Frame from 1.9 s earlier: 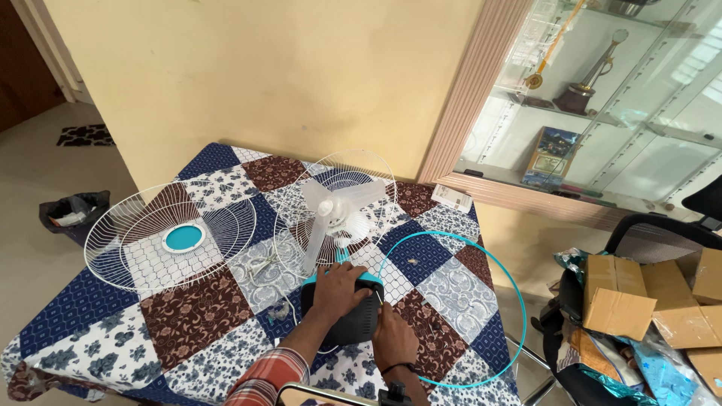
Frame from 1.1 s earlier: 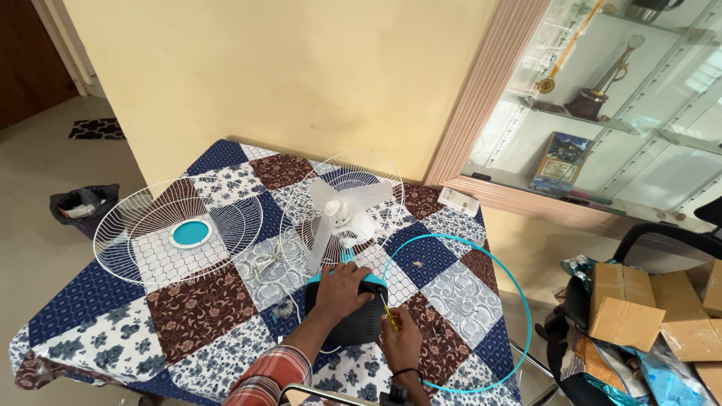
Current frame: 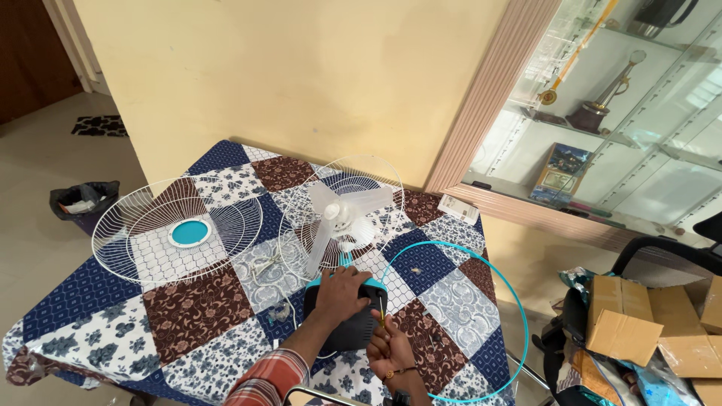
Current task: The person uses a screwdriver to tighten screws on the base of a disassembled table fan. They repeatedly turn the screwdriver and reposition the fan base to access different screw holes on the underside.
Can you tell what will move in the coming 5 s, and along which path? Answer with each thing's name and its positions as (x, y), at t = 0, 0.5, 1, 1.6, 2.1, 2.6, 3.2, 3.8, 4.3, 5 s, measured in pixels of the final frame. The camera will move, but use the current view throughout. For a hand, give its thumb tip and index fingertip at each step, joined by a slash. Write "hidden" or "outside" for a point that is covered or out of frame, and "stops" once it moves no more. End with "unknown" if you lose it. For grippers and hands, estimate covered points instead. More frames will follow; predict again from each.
yellow-handled screwdriver: (382, 317) (393, 320) (385, 310) (397, 325) (462, 379) stops
left hand: (368, 304)/(369, 275) (375, 298)/(371, 272) (371, 299)/(369, 275) (374, 304)/(376, 267) (398, 379)/(405, 369) (391, 376)/(393, 371) (412, 376)/(413, 376) (423, 373)/(425, 367) (427, 353)/(428, 351) (420, 354)/(422, 350)
right hand: (391, 314)/(374, 313) (387, 316)/(390, 314) (383, 319)/(385, 315) (406, 320)/(388, 320) (445, 387)/(461, 370) (452, 379)/(460, 373) (457, 395)/(465, 375) (459, 383)/(458, 375) (451, 369)/(444, 355) (447, 365)/(445, 365)

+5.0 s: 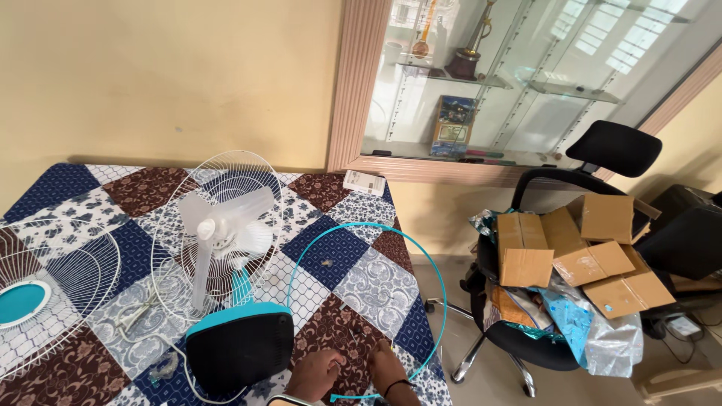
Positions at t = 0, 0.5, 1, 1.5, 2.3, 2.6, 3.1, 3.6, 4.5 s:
small metal screw: hidden hidden hidden hidden (314, 338) (266, 339) (252, 328) stops
left hand: (337, 368)/(340, 362) (347, 359)/(349, 353) (356, 359)/(364, 338) (367, 349)/(363, 325) (288, 352)/(288, 344) (253, 345)/(249, 341) (245, 338)/(240, 325) (253, 330)/(249, 318) (255, 334)/(254, 322)
right hand: (372, 363)/(370, 364) (396, 351)/(398, 343) (405, 361)/(403, 364) (404, 374)/(403, 372) (318, 339)/(317, 333) (273, 332)/(273, 326) (265, 323)/(265, 316) (266, 323)/(265, 317) (260, 332)/(266, 329)

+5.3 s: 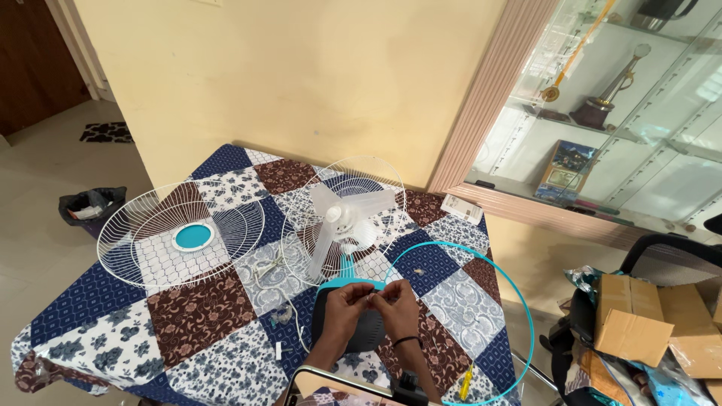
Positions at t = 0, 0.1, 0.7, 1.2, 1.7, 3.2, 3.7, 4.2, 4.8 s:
left hand: (372, 295)/(374, 287) (371, 296)/(374, 288) (371, 294)/(373, 289) (375, 285)/(378, 274) (346, 307)/(347, 262) (328, 303)/(331, 281) (325, 301)/(333, 281) stops
right hand: (373, 295)/(385, 293) (374, 295)/(379, 290) (374, 293)/(378, 290) (383, 284)/(384, 282) (385, 302)/(386, 300) (330, 298)/(333, 292) stops

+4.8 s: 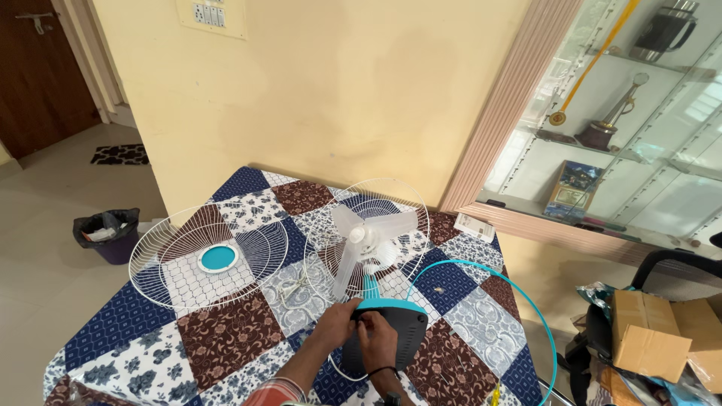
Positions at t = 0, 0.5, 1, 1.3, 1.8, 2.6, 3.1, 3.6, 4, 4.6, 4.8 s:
right hand: (360, 323)/(363, 315) (363, 321)/(365, 318) (365, 321)/(367, 319) (365, 322)/(367, 321) (363, 324)/(366, 317) (374, 331)/(377, 326) (366, 322)/(368, 316) (366, 322)/(369, 318) (367, 319)/(368, 317) (366, 319)/(367, 320) (361, 316)/(363, 320)

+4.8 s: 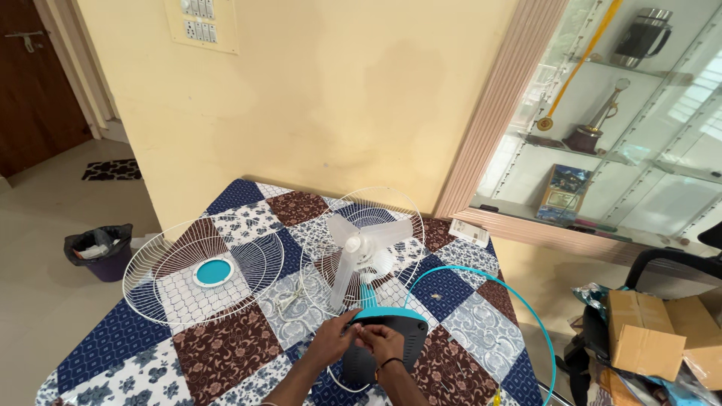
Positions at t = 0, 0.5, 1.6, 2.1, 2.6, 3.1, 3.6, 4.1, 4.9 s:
table fan with teal and black base: (367, 290) (369, 296) (394, 295) (384, 295) (387, 293) (383, 294) (377, 294) stops
yellow-handled screwdriver: (496, 398) (496, 398) outside outside outside (523, 377) (416, 365) (386, 363) (374, 362)
left hand: (362, 324)/(362, 308) (360, 330)/(363, 317) (354, 326)/(347, 313) (347, 327)/(339, 315) (356, 327)/(344, 315) (352, 330)/(346, 317) (354, 328)/(349, 320) (358, 329)/(355, 323) (357, 328)/(357, 324)
right hand: (360, 327)/(362, 330) (450, 355)/(449, 351) outside/(484, 401) outside outside/(497, 403) (489, 374)/(485, 370) (398, 367)/(394, 358) (377, 364)/(376, 347) (374, 365)/(372, 347)

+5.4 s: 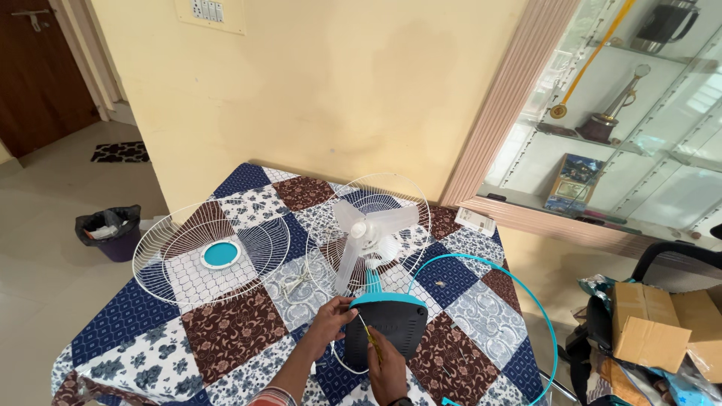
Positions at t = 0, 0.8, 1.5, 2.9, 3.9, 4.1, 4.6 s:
yellow-handled screwdriver: (371, 339) (365, 334) (366, 336) (364, 329) (367, 324) (365, 324) (367, 333)
right hand: (372, 343)/(370, 329) (370, 339)/(364, 330) (376, 333)/(367, 336) (372, 325)/(357, 328) (367, 322)/(365, 327) (367, 321)/(361, 325) (362, 328)/(367, 329)

